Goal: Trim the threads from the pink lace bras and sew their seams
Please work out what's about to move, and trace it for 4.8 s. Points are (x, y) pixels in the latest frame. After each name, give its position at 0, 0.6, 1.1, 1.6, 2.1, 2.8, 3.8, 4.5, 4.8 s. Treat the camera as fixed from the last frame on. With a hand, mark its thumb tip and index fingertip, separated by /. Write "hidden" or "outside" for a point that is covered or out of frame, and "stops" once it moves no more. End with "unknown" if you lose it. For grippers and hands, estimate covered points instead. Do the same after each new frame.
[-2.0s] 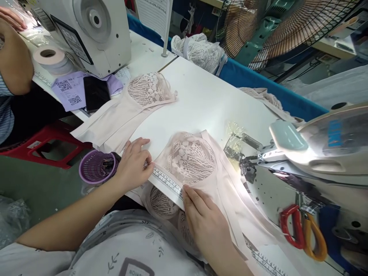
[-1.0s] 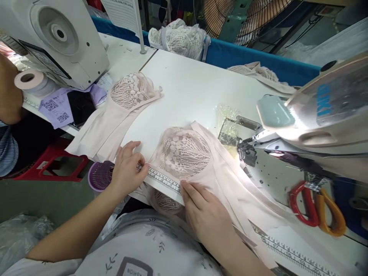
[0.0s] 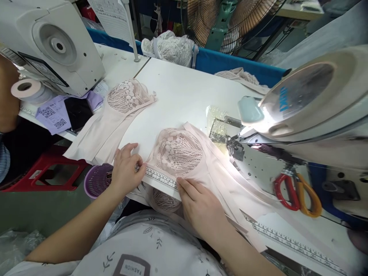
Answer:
pink lace bra: (183, 157) (179, 148) (157, 174) (151, 152) (186, 156) (197, 202) (190, 193) (185, 200) (180, 196)
small flat gray tool: hidden hidden hidden hidden hidden hidden hidden (227, 187) (192, 181)
left hand: (143, 163)/(140, 168) (145, 160)/(150, 161) unknown
right hand: (185, 195)/(175, 184) (205, 164)/(192, 160) (209, 162)/(196, 165) (199, 119)/(186, 114) (195, 177)/(193, 163) outside (305, 175)/(298, 172) (227, 191)/(218, 185) (191, 186)/(184, 173)

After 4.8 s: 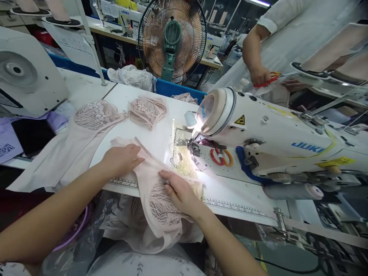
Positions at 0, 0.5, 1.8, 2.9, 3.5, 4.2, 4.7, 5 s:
pink lace bra: (158, 199) (159, 197) (181, 193) (180, 188) (180, 212) (174, 209) stops
small flat gray tool: (166, 182) hidden (216, 171) hidden (154, 157) (145, 156) (143, 159) (148, 162)
left hand: (142, 160)/(139, 151) (139, 161)/(144, 147) (144, 168)/(144, 150) (141, 168)/(144, 153) (154, 189)/(152, 168) (147, 181)/(145, 165) stops
right hand: (166, 186)/(158, 177) (166, 245)/(154, 247) (217, 171)/(211, 174) (175, 217)/(184, 224) (153, 165)/(161, 172) (147, 161)/(144, 157) (146, 163)/(142, 157) (153, 168)/(149, 163)

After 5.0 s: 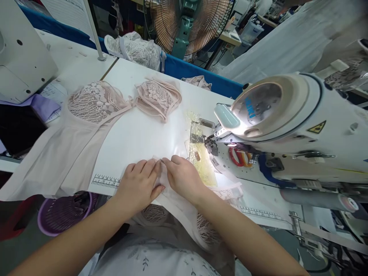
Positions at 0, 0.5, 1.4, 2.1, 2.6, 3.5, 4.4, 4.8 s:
pink lace bra: (195, 219) (195, 219) (197, 218) (199, 219) (205, 222) stops
small flat gray tool: (162, 160) (157, 156) (156, 155) (160, 158) (176, 170) (173, 170) (168, 168) (171, 167)
left hand: (161, 182)/(160, 164) (161, 183)/(160, 165) (162, 182)/(160, 164) (162, 183)/(161, 165) (161, 182)/(159, 166) (165, 198)/(168, 175) stops
right hand: (169, 168)/(163, 161) (162, 162)/(156, 154) (162, 162)/(155, 154) (167, 165)/(161, 161) (183, 173)/(178, 177) (182, 176)/(172, 173) (177, 174)/(167, 170) (180, 174)/(170, 168)

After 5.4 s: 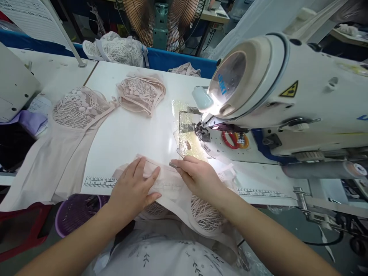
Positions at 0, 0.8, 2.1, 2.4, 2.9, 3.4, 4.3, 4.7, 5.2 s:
pink lace bra: (198, 207) (192, 206) (197, 205) (197, 201) (189, 204) (189, 200) stops
small flat gray tool: (173, 163) (154, 163) (169, 165) (190, 166) (180, 165) (169, 163) (179, 164) stops
left hand: (156, 192)/(156, 169) (163, 187)/(162, 170) (161, 186)/(162, 170) (155, 184)/(157, 167) (175, 187)/(172, 168) (173, 186)/(171, 168) (173, 185)/(173, 168) stops
right hand: (181, 168)/(171, 164) (163, 167)/(155, 166) (180, 167)/(169, 168) (195, 170)/(190, 171) (185, 166)/(180, 170) (179, 168)/(172, 167) (190, 167)/(178, 163) (187, 167)/(178, 167) (186, 167)/(178, 168)

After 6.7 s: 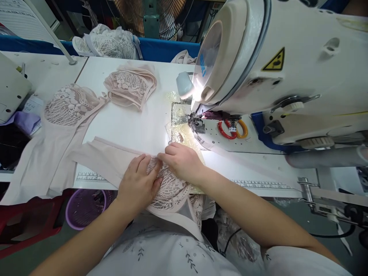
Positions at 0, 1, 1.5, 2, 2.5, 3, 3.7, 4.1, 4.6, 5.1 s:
pink lace bra: (166, 188) (158, 179) (152, 194) (146, 183) (142, 178) (142, 175) (141, 169) stops
small flat gray tool: (158, 156) (173, 195) (169, 193) (162, 154) (177, 163) (178, 162) (186, 168) (180, 164) (191, 168) (179, 165)
left hand: (159, 177)/(161, 160) (155, 169)/(157, 153) (163, 174)/(163, 159) (168, 187)/(167, 167) (167, 187)/(171, 166) (168, 186)/(171, 166) (169, 184)/(171, 167) (178, 193)/(181, 169) stops
right hand: (167, 157)/(162, 159) (182, 196)/(180, 202) (175, 200)/(173, 206) (168, 158)/(160, 155) (184, 166)/(175, 164) (184, 165)/(176, 164) (196, 170)/(186, 169) (190, 167)/(179, 163) (203, 173)/(192, 171) (190, 167)/(179, 165)

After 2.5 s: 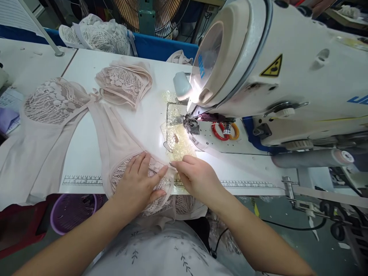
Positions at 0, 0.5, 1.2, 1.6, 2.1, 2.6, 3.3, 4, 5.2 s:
pink lace bra: (135, 180) (135, 177) (135, 171) (136, 172) (135, 172) (136, 171) (135, 172) (134, 181) (136, 182)
small flat gray tool: (172, 164) (172, 164) (181, 169) (175, 165) (185, 169) (174, 166) (185, 171) (233, 147) (233, 147)
left hand: (162, 189)/(165, 168) (162, 187)/(165, 167) (164, 186)/(165, 168) (173, 195)/(175, 171) (171, 194)/(176, 173) (171, 193)/(175, 173) (169, 194)/(175, 173) (168, 196)/(175, 184) (157, 198)/(159, 181)
right hand: (179, 167)/(170, 166) (179, 166)/(170, 165) (191, 172)/(181, 170) (185, 168)/(174, 164) (198, 174)/(186, 172) (185, 169)/(174, 166) (196, 177)/(185, 173) (190, 170)/(183, 169) (167, 165)/(163, 166)

